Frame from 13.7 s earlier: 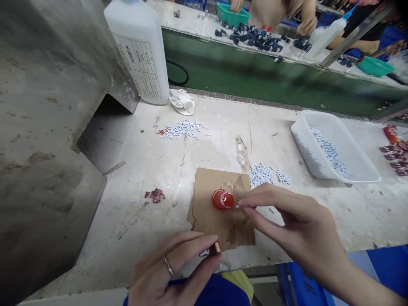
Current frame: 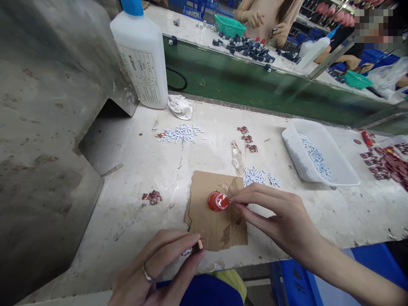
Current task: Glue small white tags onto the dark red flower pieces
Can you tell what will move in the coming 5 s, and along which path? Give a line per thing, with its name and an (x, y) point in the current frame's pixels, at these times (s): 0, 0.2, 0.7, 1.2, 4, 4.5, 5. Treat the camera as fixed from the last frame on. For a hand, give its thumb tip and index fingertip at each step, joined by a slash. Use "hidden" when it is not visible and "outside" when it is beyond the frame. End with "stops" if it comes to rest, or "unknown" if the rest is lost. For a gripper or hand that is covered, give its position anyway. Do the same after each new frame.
dark red flower piece: (195, 247) (198, 246) (220, 240) (221, 239) (256, 128) stops
small white tag: (229, 201) (226, 202) (229, 235) (222, 235) hidden hidden hidden
small white tag: hidden hidden hidden hidden (228, 201) (230, 204) (218, 238)
left hand: (192, 247)/(199, 238) (198, 247)/(202, 239) (215, 244)/(221, 236) (216, 248)/(222, 241) unknown
right hand: (240, 204)/(230, 206) (237, 203)/(228, 206) (235, 235)/(233, 245) (237, 244)/(223, 243) (236, 203)/(230, 205) (239, 207)/(233, 207) (224, 238)/(218, 245)

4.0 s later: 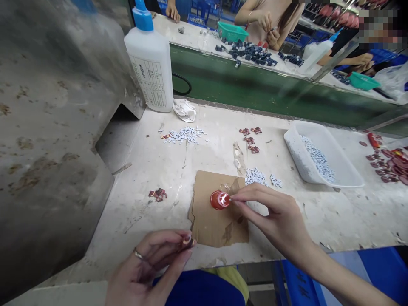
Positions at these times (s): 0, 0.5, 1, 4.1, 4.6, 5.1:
dark red flower piece: hidden hidden (209, 239) (233, 121) stops
small white tag: (229, 199) (231, 201) (220, 231) hidden hidden hidden
small white tag: hidden hidden hidden (264, 203) (232, 199) (230, 202)
right hand: (238, 200)/(232, 202) (240, 204)/(234, 204) (226, 232)/(220, 236) (278, 208)/(266, 207) (239, 202)/(233, 206) (239, 206)/(231, 207)

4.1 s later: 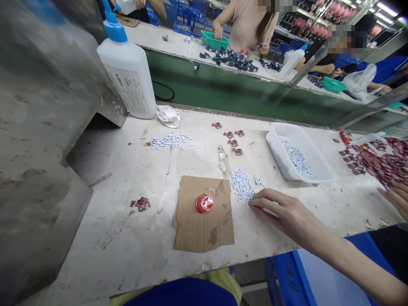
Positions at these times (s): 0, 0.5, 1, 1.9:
dark red flower piece: hidden hidden (183, 252) (196, 246)
small white tag: (248, 204) (214, 204) (211, 207) (200, 241)
right hand: (261, 209)/(250, 209) (221, 207)/(215, 210) (221, 211)/(212, 212) (208, 245)/(203, 252)

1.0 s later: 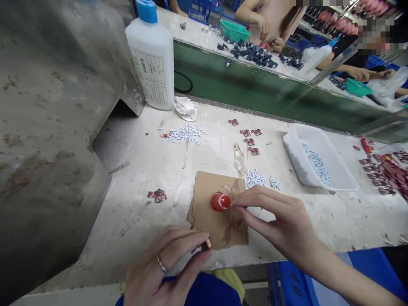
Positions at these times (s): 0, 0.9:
dark red flower piece: (203, 247) (216, 242)
small white tag: (231, 205) (220, 237)
left hand: (204, 248)/(210, 239) (217, 246)/(219, 241)
right hand: (240, 209)/(233, 210) (228, 242)/(225, 250)

